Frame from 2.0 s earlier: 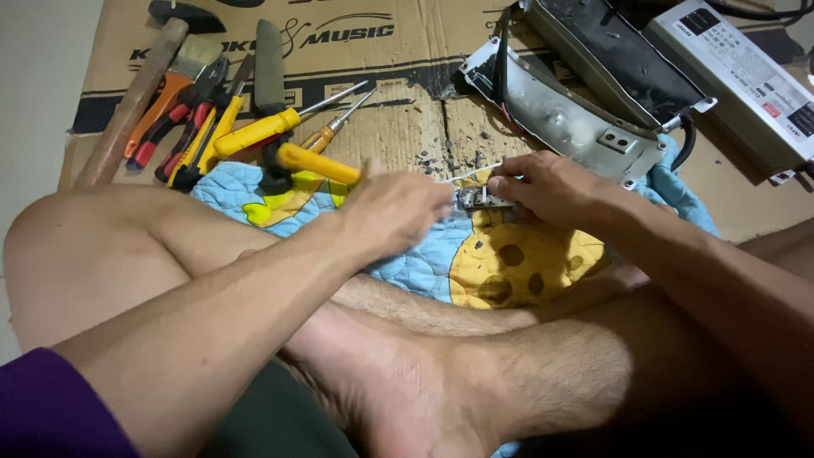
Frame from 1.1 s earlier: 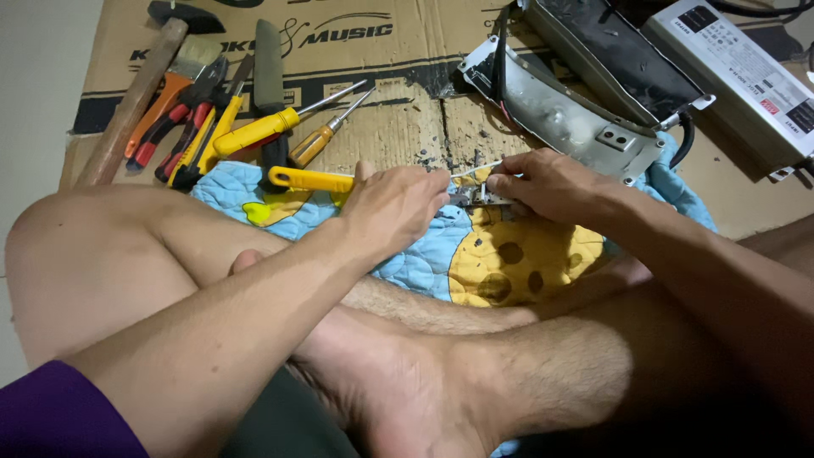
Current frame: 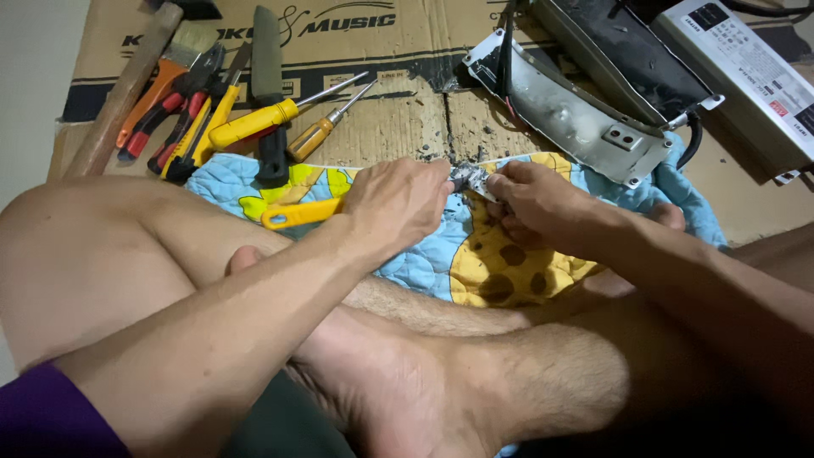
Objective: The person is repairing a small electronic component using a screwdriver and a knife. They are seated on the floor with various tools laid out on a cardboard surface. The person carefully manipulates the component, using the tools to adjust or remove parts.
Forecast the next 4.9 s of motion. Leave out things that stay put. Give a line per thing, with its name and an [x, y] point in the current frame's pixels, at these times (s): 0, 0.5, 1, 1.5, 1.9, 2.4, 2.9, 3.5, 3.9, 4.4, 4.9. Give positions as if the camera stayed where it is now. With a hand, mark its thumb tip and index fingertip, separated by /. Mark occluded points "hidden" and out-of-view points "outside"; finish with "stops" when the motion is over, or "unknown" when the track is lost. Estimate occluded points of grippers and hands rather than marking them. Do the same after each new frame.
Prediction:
yellow utility knife: [338, 206] [332, 206] [325, 189] [327, 187] [333, 196] [342, 198] [349, 194] stops
small grey circuit board: [480, 182] [478, 186] [481, 166] [487, 165] [485, 165] [485, 177] [485, 180] [487, 185] [486, 184] [486, 184] [478, 187]
left hand: [440, 180]/[435, 197] [444, 184]/[434, 205] [438, 162]/[429, 178] [442, 157]/[429, 165] [440, 156]/[429, 173] [430, 174]/[435, 179] [432, 181]/[438, 183] [431, 190]/[444, 185] [434, 185]/[443, 186] stops
right hand: [492, 178]/[482, 188] [489, 182]/[483, 194] [485, 166]/[476, 170] [494, 161]/[484, 165] [486, 164]/[480, 165] [490, 174]/[481, 173] [483, 173]/[476, 175] [482, 180]/[477, 180] [484, 178]/[479, 181] [484, 180]/[477, 179] [471, 187]/[462, 192]

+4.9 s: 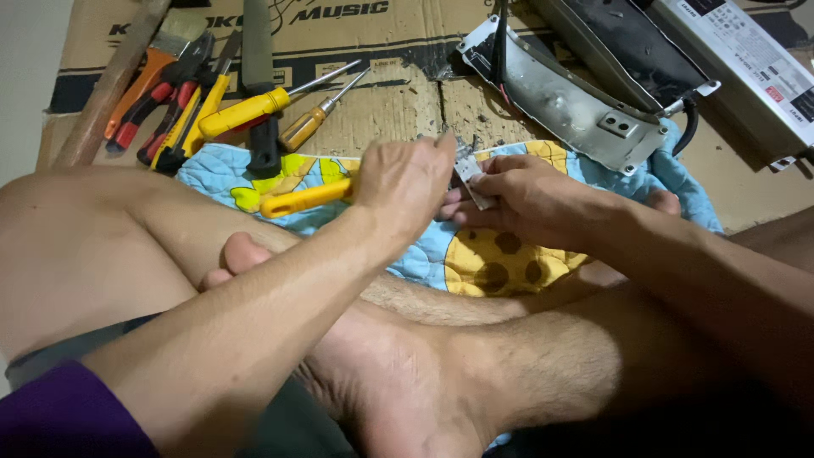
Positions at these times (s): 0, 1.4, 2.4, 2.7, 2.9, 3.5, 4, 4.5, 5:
yellow utility knife: [346, 188] [338, 158] [352, 151] [355, 158] [347, 154] [329, 148] [340, 157] [339, 187] [341, 193]
small grey circuit board: [472, 177] [482, 161] [476, 169] [477, 171] [477, 166] [470, 168] [468, 163] [460, 154] [458, 156]
left hand: [430, 171]/[436, 174] [446, 154]/[433, 162] [433, 173]/[433, 180] [439, 182]/[436, 181] [445, 169]/[440, 173] [424, 155]/[420, 172] [437, 173]/[427, 175] [445, 158]/[441, 158] [439, 179]/[440, 181]
right hand: [465, 176]/[456, 182] [490, 175]/[489, 141] [482, 178]/[481, 159] [482, 177]/[480, 161] [478, 176]/[479, 160] [478, 177]/[479, 159] [475, 173]/[483, 157] [484, 178]/[474, 189] [480, 177]/[476, 187]

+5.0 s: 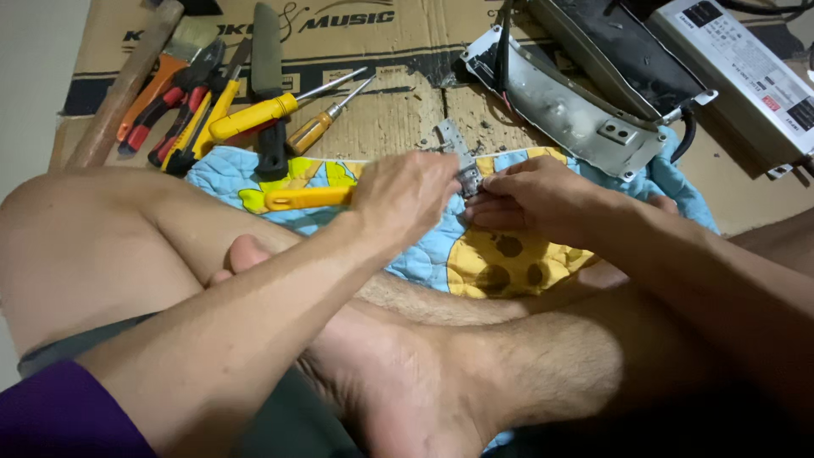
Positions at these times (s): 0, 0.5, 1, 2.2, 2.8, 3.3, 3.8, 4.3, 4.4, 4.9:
yellow utility knife: [347, 195] [349, 192] [329, 184] [324, 186] [341, 190] [340, 197] [337, 188] [344, 200] stops
small grey circuit board: [462, 160] [465, 159] [467, 145] [474, 171] stops
left hand: [443, 183]/[444, 185] [452, 175]/[446, 178] [427, 161]/[423, 163] [418, 157]/[410, 172] [436, 157]/[423, 165] [445, 163]/[437, 174] [430, 155]/[424, 167] [453, 157]/[438, 176] [454, 167]/[445, 180] [451, 157]/[445, 185]
right hand: [483, 180]/[479, 191] [495, 185]/[489, 197] [476, 163]/[480, 155] [505, 176]/[493, 150] [479, 180]/[487, 186] [480, 181]/[487, 187] [479, 187]/[484, 187] stops

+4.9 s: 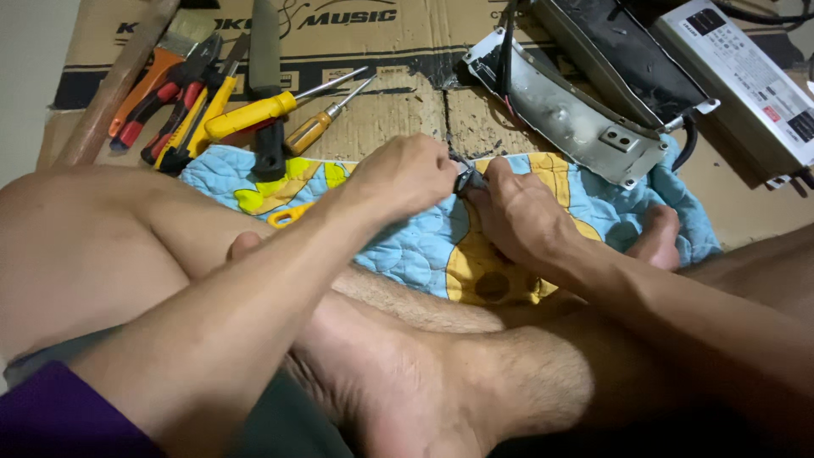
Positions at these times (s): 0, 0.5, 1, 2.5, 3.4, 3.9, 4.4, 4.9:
yellow utility knife: [340, 197] [328, 188] [340, 193] [336, 188] [331, 176] [342, 189] [345, 196] [342, 197]
left hand: [450, 161]/[444, 189] [434, 157]/[429, 182] [442, 160]/[434, 180] [431, 165]/[428, 180] [448, 158]/[431, 170] [436, 170]/[433, 178] [448, 170]/[436, 180] [441, 180]/[432, 197]
right hand: [477, 195]/[488, 195] [484, 189]/[490, 186] [479, 190]/[484, 191] [476, 198]/[487, 189] [487, 188]/[479, 182] [480, 182]/[487, 203] [484, 187]/[484, 200] [468, 188]/[463, 210]

